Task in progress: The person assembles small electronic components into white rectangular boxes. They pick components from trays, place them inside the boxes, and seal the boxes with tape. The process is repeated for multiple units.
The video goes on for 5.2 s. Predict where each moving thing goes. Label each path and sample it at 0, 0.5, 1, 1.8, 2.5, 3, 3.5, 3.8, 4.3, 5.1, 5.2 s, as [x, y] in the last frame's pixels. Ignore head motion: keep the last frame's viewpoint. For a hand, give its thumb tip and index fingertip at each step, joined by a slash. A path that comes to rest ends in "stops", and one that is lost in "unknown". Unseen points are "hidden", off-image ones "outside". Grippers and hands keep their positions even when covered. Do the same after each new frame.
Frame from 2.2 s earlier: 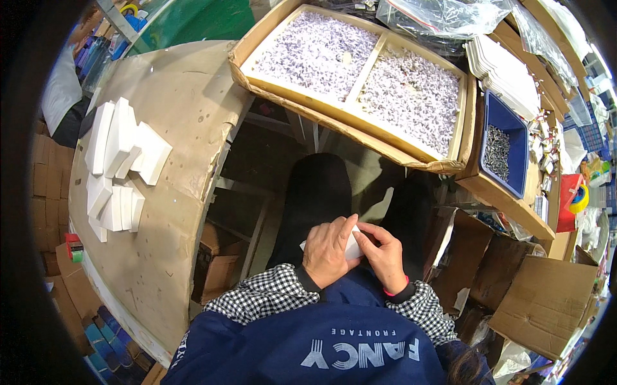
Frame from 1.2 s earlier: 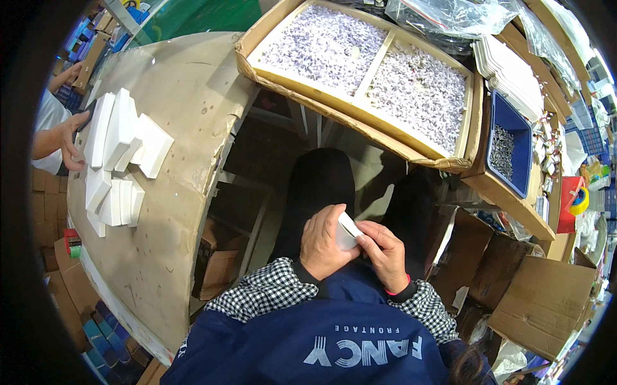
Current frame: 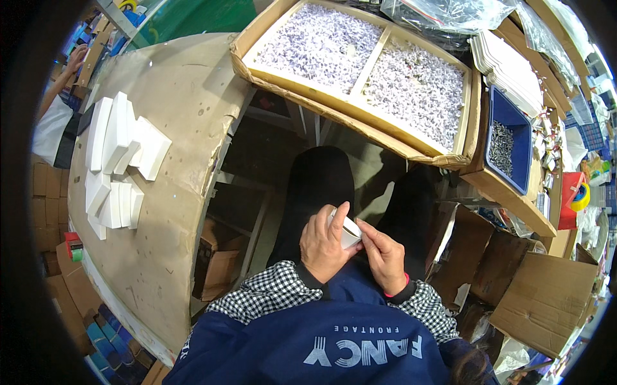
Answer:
white rectangular cardboard box: [347, 232] [346, 233] [348, 238] [344, 242] [336, 231] [334, 232] [339, 236] [337, 235] [329, 241] [329, 245] [327, 246]
left hand: [355, 244]/[345, 202] [353, 241]/[346, 206] [358, 248]/[343, 205] [351, 243]/[343, 206] [349, 240]/[332, 209] [349, 243]/[340, 214] [350, 244]/[339, 211] [343, 247]/[334, 213] [322, 244]/[322, 225] [335, 252]/[328, 228] [334, 251]/[326, 229]
right hand: [363, 236]/[359, 222] [359, 240]/[358, 227] [350, 230]/[354, 222] [348, 233]/[347, 220] [345, 244]/[345, 226] [346, 245]/[344, 229] [349, 249]/[346, 233] [354, 239]/[352, 224] [342, 240]/[342, 224] [352, 244]/[341, 236] [349, 248]/[339, 235]

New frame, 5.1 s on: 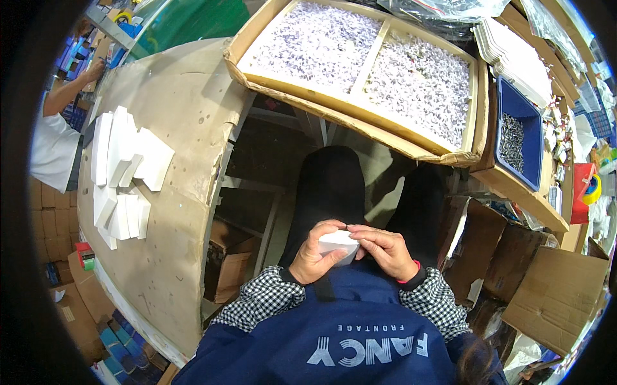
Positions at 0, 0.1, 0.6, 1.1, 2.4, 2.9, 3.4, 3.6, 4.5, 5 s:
white rectangular cardboard box: [338, 246] [336, 247] [335, 247] [331, 240] [326, 233] [324, 233] [327, 232] [329, 231] [337, 236] [340, 240]
strip of clear tape: hidden hidden hidden hidden hidden [576, 216] [571, 214] [568, 212] [345, 239] [344, 243]
left hand: [345, 253]/[337, 230] [344, 252]/[335, 230] [333, 250]/[329, 235] [327, 252]/[325, 244] [313, 232]/[312, 225] [313, 234]/[310, 224] [318, 237]/[312, 220] [319, 237]/[314, 220] [336, 247]/[334, 236] [339, 251]/[333, 240]
right hand: [362, 244]/[350, 237] [359, 249]/[349, 236] [350, 249]/[345, 234] [345, 248]/[341, 235] [592, 207]/[586, 207] [577, 221]/[572, 218] [573, 215]/[569, 213] [571, 216]/[566, 212] [351, 240]/[346, 244] [347, 242]/[345, 248]

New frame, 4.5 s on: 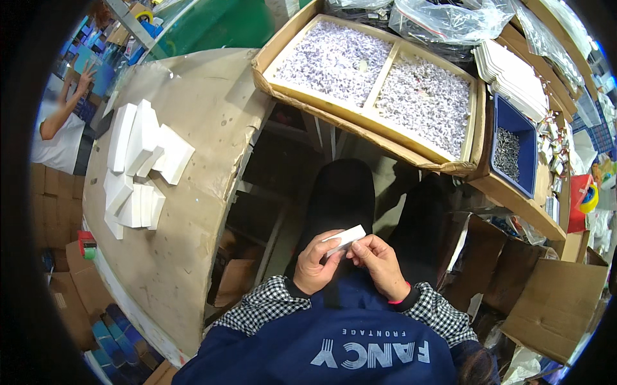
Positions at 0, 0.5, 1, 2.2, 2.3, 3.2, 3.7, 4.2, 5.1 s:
white rectangular cardboard box: [344, 240] [347, 243] [348, 243] [326, 215] [315, 215] [84, 154] hidden hidden hidden
left hand: [342, 253]/[341, 240] [344, 256]/[339, 244] [342, 257]/[348, 241] [355, 246]/[355, 221] [355, 243]/[356, 221] [350, 239]/[353, 229] [399, 250]/[405, 238] [411, 260]/[415, 250] [387, 237]/[390, 232]
right hand: [356, 245]/[351, 249] [353, 247]/[350, 253] [349, 248]/[349, 255] [360, 233]/[359, 196] [351, 232]/[348, 193] [245, 239]/[256, 238] unknown

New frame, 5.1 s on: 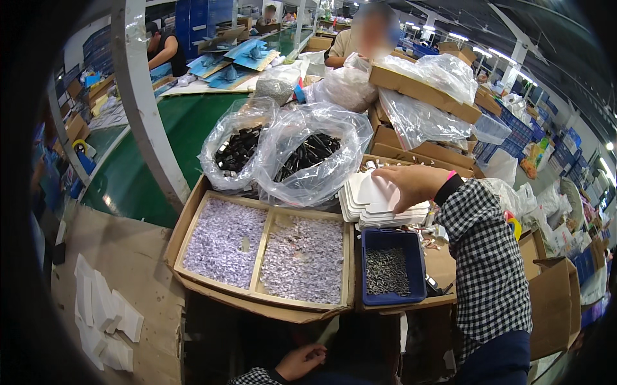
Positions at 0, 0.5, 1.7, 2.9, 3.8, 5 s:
white rectangular cardboard box: [382, 190] [429, 227] [346, 359] [313, 352] [319, 365] [322, 355]
left hand: [322, 354]/[324, 349] [341, 364]/[345, 342] [343, 373]/[335, 341] [326, 365]/[304, 343] [325, 370]/[311, 341] [326, 369]/[311, 339]
right hand: [396, 213]/[377, 178] [429, 267]/[432, 213] [355, 358]/[347, 339] [321, 353]/[310, 340] [327, 366]/[323, 357] [330, 341]/[329, 338]

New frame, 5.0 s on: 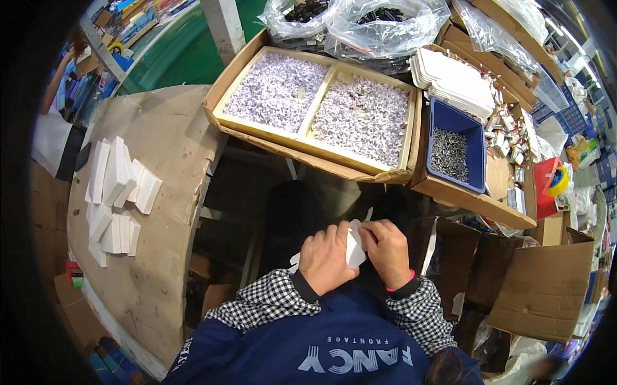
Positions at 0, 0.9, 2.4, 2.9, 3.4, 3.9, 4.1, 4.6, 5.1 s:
white rectangular cardboard box: [353, 246] [351, 266] [343, 264] [349, 282] [347, 283] [333, 253] [335, 257] [316, 263] [315, 258]
left hand: [352, 266]/[346, 223] [355, 277]/[357, 232] [348, 275]/[347, 237] [351, 296]/[361, 245] [352, 291]/[362, 242] [347, 268]/[334, 231] [346, 269]/[336, 232] [313, 246]/[313, 227] [312, 246]/[306, 222]
right hand: [366, 230]/[366, 226] [356, 259]/[352, 240] [358, 267]/[356, 255] [353, 272]/[355, 258] [350, 274]/[353, 257] [335, 264]/[337, 245] [335, 262]/[340, 244] [331, 240]/[327, 230] [337, 231]/[331, 230]

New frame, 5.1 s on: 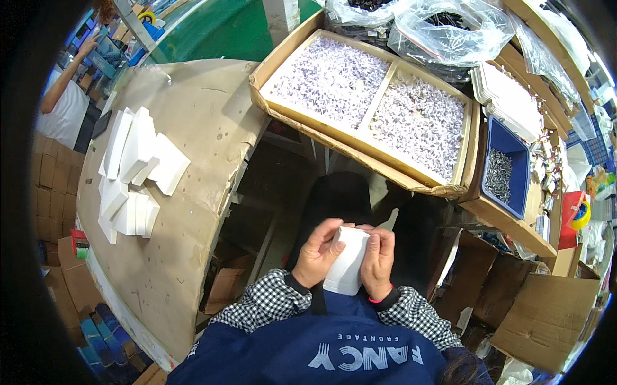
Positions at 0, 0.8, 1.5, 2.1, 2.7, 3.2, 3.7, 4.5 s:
white rectangular cardboard box: [347, 260] [351, 285] [354, 286] [394, 273] [390, 271] [387, 268] stops
left hand: [346, 247]/[343, 221] [354, 277]/[382, 279] [357, 289]/[387, 281] [378, 303]/[401, 256] [381, 268]/[385, 246] [379, 257]/[383, 239] stops
right hand: [374, 235]/[367, 232] [362, 265]/[359, 251] [372, 272]/[375, 260] [402, 281]/[405, 258] [402, 274]/[407, 254] [456, 261]/[462, 251] [572, 233]/[565, 232] [571, 250]/[565, 250]

